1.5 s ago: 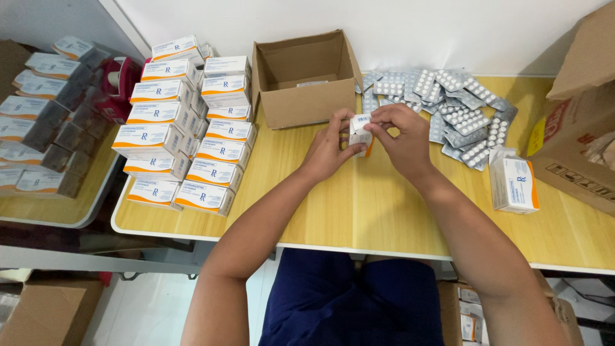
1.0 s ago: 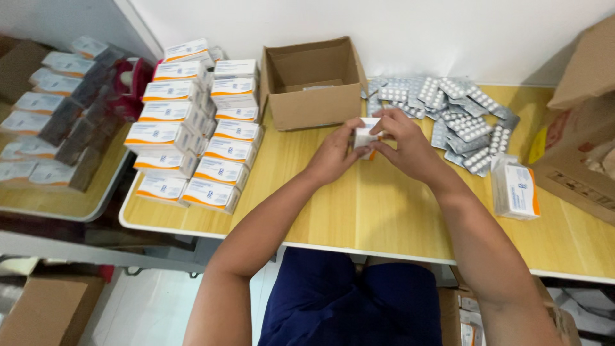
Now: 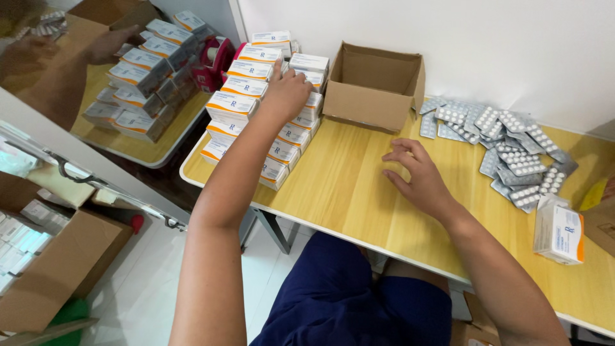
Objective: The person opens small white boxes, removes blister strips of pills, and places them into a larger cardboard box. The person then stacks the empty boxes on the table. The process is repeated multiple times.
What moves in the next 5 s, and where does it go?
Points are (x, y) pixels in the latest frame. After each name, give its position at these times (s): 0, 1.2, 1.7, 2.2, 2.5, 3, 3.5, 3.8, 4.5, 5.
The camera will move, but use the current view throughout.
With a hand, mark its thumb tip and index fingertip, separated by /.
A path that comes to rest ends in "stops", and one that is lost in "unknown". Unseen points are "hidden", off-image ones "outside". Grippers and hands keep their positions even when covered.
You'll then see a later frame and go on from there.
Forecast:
white and orange medicine box: (559, 233) (557, 218) (436, 135) (372, 153) (381, 183) (386, 189) (392, 181) (400, 131) (408, 150) (401, 152)
small open cardboard box: (374, 87) (374, 87) (374, 87) (388, 103) (396, 113) (398, 115) (398, 107) (392, 87) stops
folded white paper leaflet: hidden hidden hidden hidden (390, 102) (390, 103) (394, 99) (466, 71) (432, 144) (419, 142)
left hand: (302, 91)/(304, 90) (491, 216)/(510, 175) (444, 149)/(445, 116) (376, 164)/(380, 135) (384, 202)/(389, 167) (387, 206)/(394, 172) (392, 197)/(398, 163) (402, 134)/(401, 108) (406, 131)/(400, 141) (389, 137)/(391, 139)
right hand: (385, 173)/(385, 159) (555, 246)/(582, 217) (454, 151)/(459, 123) (400, 116)/(401, 102) (401, 126)/(398, 111) (401, 109)/(396, 106) (402, 95)/(403, 90) (469, 71)/(477, 62) (429, 147)/(433, 135) (399, 178)/(406, 156)

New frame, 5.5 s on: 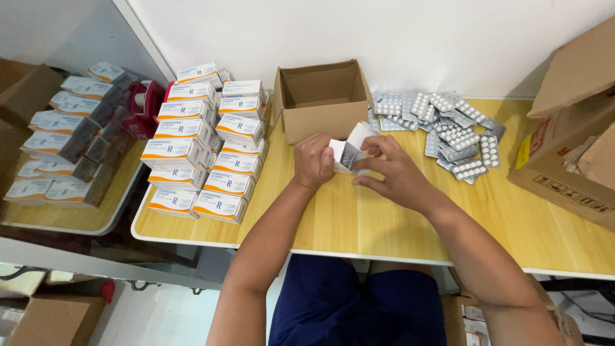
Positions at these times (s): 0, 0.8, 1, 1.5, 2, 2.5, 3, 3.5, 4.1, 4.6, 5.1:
white and orange medicine box: (347, 156) (334, 155) (318, 150) stops
bunch of silver pill blister strips: hidden hidden hidden (423, 134) (370, 136) (377, 139) (377, 146) (375, 135) (374, 138) stops
left hand: (333, 144)/(332, 148) (343, 132)/(335, 135) (395, 160)/(389, 159) (406, 154)/(402, 141) (376, 140)/(381, 131) (391, 142)/(393, 146) (395, 147)/(389, 140) (382, 144)/(381, 134) (388, 140)/(383, 128) (388, 144)/(381, 133) (386, 147)/(382, 133)
right hand: (355, 184)/(357, 168) (451, 145)/(460, 128) (446, 146)/(450, 135) (424, 131)/(426, 127) (438, 151)/(439, 137) (406, 133)/(405, 128) (412, 142)/(413, 142) (409, 151)/(415, 141) (403, 129)/(401, 124) (409, 126)/(410, 122) (409, 148)/(421, 137)

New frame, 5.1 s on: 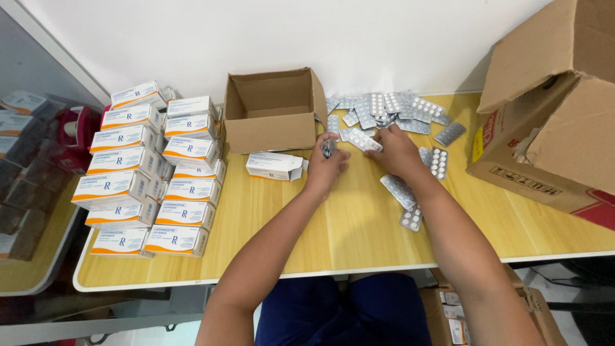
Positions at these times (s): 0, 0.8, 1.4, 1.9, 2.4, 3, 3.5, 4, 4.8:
bunch of silver pill blister strips: (328, 148) (329, 150) (331, 154) (334, 156) (337, 158) (335, 155) (336, 155) (345, 158) (334, 144)
left hand: (344, 154)/(338, 139) (344, 157)/(336, 141) (344, 145)/(332, 132) (351, 152)/(339, 137) (351, 155)/(342, 143) (351, 150)/(342, 138) (347, 144)/(342, 136) (360, 156)/(353, 138) (355, 155)/(339, 124)
right hand: (366, 152)/(376, 140) (363, 150)/(366, 141) (351, 142)/(348, 144) (371, 123)/(374, 119) (376, 137)/(381, 129) (377, 128)/(377, 116) (387, 120)/(384, 121) (396, 183)/(401, 160) (352, 148)/(351, 127)

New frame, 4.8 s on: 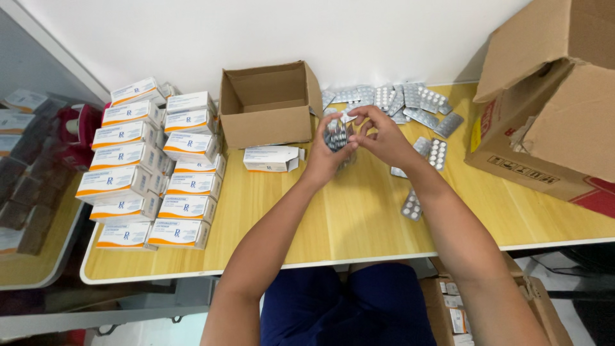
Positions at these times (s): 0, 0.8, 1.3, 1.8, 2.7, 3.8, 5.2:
bunch of silver pill blister strips: (336, 136) (351, 140) (349, 138) (349, 141) (351, 134) (331, 137) (329, 136)
left hand: (357, 147)/(340, 116) (366, 158)/(344, 116) (357, 155)/(342, 112) (360, 155)/(325, 105) (352, 163)/(334, 106) (342, 134)/(329, 119) (340, 134)/(327, 119)
right hand: (354, 140)/(353, 119) (352, 155)/(344, 129) (341, 155)/(340, 119) (340, 155)/(334, 131) (341, 142)/(342, 122) (348, 146)/(344, 130) (340, 152)/(338, 123)

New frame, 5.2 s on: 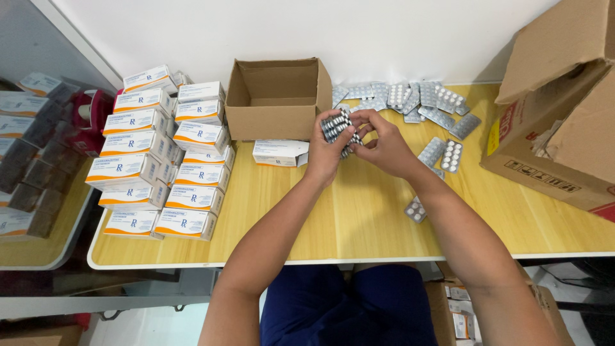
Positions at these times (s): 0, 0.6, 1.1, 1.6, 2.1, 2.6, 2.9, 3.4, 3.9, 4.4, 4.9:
white and orange medicine box: (281, 153) (281, 153) (281, 153) (281, 153) (281, 153) (282, 156) (293, 165) (298, 159) (297, 162) (299, 165) (326, 163)
bunch of silver pill blister strips: (340, 131) (340, 131) (341, 134) (337, 136) (373, 103) (319, 152) (312, 158) (314, 155) (312, 160) (316, 163) (332, 150)
left hand: (351, 129)/(339, 113) (352, 129)/(339, 114) (351, 128)/(336, 114) (342, 121)/(334, 112) (316, 171)/(306, 142) (290, 160)/(284, 142) (291, 158)/(289, 142) (283, 148)/(290, 143) (286, 151)/(295, 147) (291, 154)/(300, 149) (312, 144)/(321, 139)
right hand: (351, 148)/(349, 117) (346, 155)/(349, 118) (342, 166)/(345, 117) (335, 159)/(349, 122) (378, 105)/(376, 101) (325, 147)/(319, 160) (323, 153)/(311, 161) (325, 151)/(313, 157) (317, 157)/(313, 167) (313, 158)/(317, 167) (349, 129)/(342, 112)

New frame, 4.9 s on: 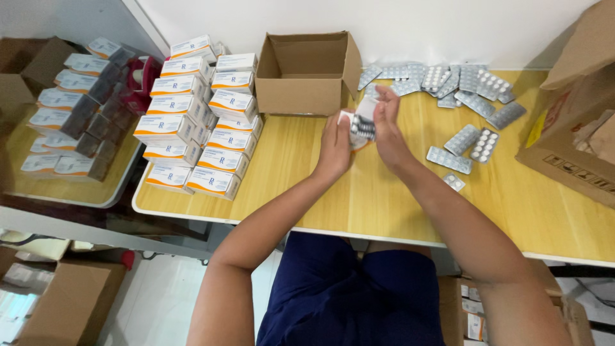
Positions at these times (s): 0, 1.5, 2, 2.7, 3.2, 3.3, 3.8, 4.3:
white and orange medicine box: (356, 133) (375, 117) (378, 114) (382, 119) (379, 120) stops
bunch of silver pill blister strips: (363, 125) (376, 114) (381, 110) (386, 110) (386, 109) (385, 111) (383, 114) hidden
left hand: (345, 117)/(354, 114) (386, 127)/(377, 104) (384, 135)/(380, 112) (387, 130)/(369, 94) (385, 133)/(385, 97) (383, 135)/(384, 94) (385, 131)/(381, 104) (384, 130)/(371, 102)
right hand: (383, 103)/(378, 88) (386, 108)/(385, 94) (398, 98)/(398, 82) (403, 89)/(400, 98) (398, 110)/(399, 91) (398, 103)/(401, 90) (392, 107)/(393, 97) (390, 113)/(390, 107)

